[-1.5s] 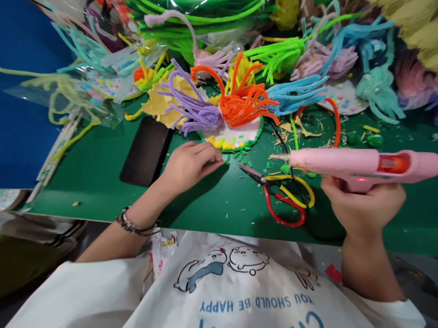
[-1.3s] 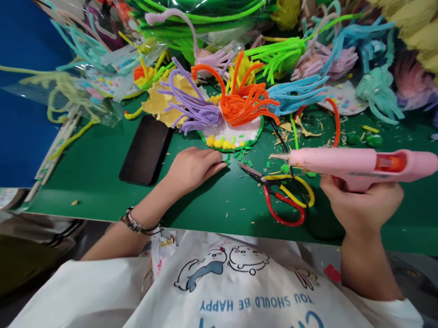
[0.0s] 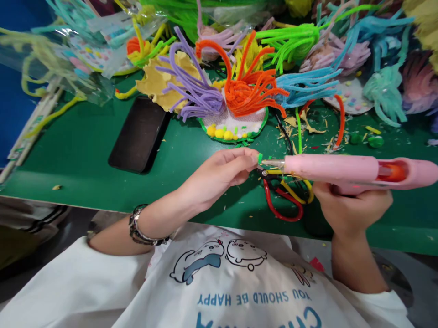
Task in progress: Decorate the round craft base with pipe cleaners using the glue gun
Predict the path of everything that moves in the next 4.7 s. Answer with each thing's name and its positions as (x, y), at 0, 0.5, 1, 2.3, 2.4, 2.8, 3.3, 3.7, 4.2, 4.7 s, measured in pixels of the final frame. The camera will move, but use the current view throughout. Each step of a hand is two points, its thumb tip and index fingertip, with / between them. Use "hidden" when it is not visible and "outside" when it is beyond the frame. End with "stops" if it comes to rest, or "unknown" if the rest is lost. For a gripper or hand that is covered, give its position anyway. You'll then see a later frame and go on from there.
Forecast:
pink hot glue gun: (356, 171) (358, 170) (357, 169) (357, 170) (359, 170) (368, 169) (361, 171) stops
left hand: (265, 160)/(250, 170) (265, 163)/(257, 171) (265, 164)/(259, 170) (266, 164)/(260, 170) (267, 164)/(261, 170) (262, 163)/(258, 168) (266, 164)/(261, 171) stops
right hand: (317, 175)/(340, 198) (318, 176)/(338, 197) (319, 176)/(331, 193) (318, 175)/(339, 196) (315, 176)/(337, 196) (319, 174)/(337, 197) (317, 177)/(335, 197) (319, 176)/(336, 197) (316, 177)/(334, 197) (317, 175)/(332, 190)

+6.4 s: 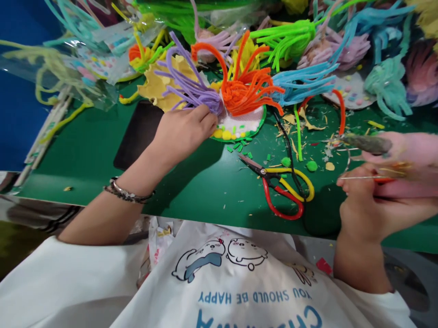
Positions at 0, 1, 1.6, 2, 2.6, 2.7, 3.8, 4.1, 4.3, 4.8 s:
pink hot glue gun: (404, 162) (404, 163) (405, 163) (406, 162) (394, 157) (384, 157) (367, 169) (365, 166) stops
small green pipe cleaner snippet: hidden hidden hidden hidden (227, 151) (233, 151) (261, 162) stops
left hand: (221, 120)/(209, 135) (211, 129)/(208, 130) (207, 125)/(209, 124) (225, 153)/(223, 154) (223, 150)/(220, 155) (230, 152)/(230, 156) (263, 169)/(253, 171) stops
right hand: (345, 166)/(369, 189) (346, 167)/(371, 191) (345, 169)/(362, 192) (344, 168)/(358, 193) (333, 166)/(343, 185) (328, 167)/(339, 184) (318, 174)/(340, 193) stops

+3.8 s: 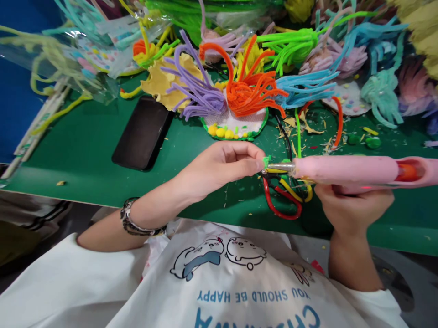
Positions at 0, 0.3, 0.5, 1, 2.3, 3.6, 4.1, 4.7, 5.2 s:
pink hot glue gun: (363, 171) (361, 169) (361, 169) (360, 168) (360, 174) (376, 176) stops
left hand: (268, 168)/(257, 170) (267, 169)/(258, 170) (266, 169)/(259, 172) (269, 169)/(259, 172) (269, 172)/(261, 176) (232, 119)/(219, 135) (227, 122)/(224, 135) (227, 125)/(222, 139) (228, 121)/(221, 123)
right hand: (316, 176)/(337, 194) (318, 175)/(339, 195) (317, 175)/(337, 196) (318, 175)/(339, 194) (311, 174)/(327, 174) (317, 172)/(348, 182) unknown

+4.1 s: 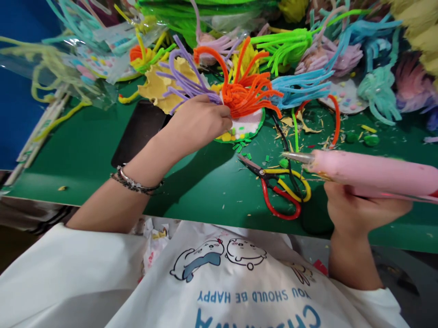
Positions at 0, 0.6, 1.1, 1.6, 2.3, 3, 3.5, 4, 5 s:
pink hot glue gun: (372, 173) (370, 173) (371, 172) (368, 169) (366, 168) stops
left hand: (224, 124)/(222, 137) (223, 127)/(219, 140) (225, 123)/(218, 125) (237, 149)/(234, 153) (235, 143)/(232, 147) (233, 144)/(227, 146) unknown

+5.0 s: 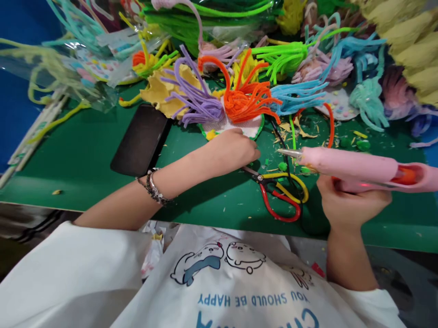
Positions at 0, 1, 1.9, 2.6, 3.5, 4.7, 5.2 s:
pink hot glue gun: (357, 169) (356, 173) (351, 173) (350, 171) (350, 170) (361, 176) (367, 175)
left hand: (248, 155)/(244, 161) (264, 169)/(257, 170) (268, 174)/(258, 174) (270, 175)/(256, 175) (271, 176)/(257, 176) (263, 175)/(253, 179) (225, 121)/(222, 126)
right hand: (321, 170)/(335, 187) (312, 175)/(328, 187) (308, 174)/(332, 195) (309, 174)/(328, 194) (311, 174)/(325, 190) (321, 173)/(334, 176) (321, 173)/(336, 173)

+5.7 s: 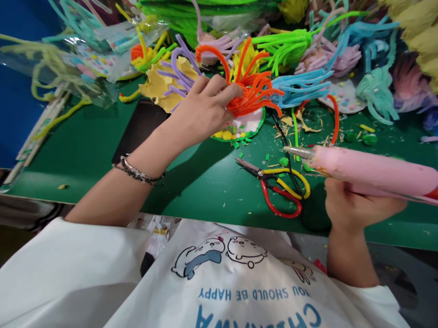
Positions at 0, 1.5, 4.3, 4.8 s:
left hand: (230, 117)/(222, 125) (242, 145)/(238, 151) (264, 150)/(263, 156) (266, 152)/(262, 158)
right hand: (325, 170)/(340, 171) (307, 171)/(340, 165) unknown

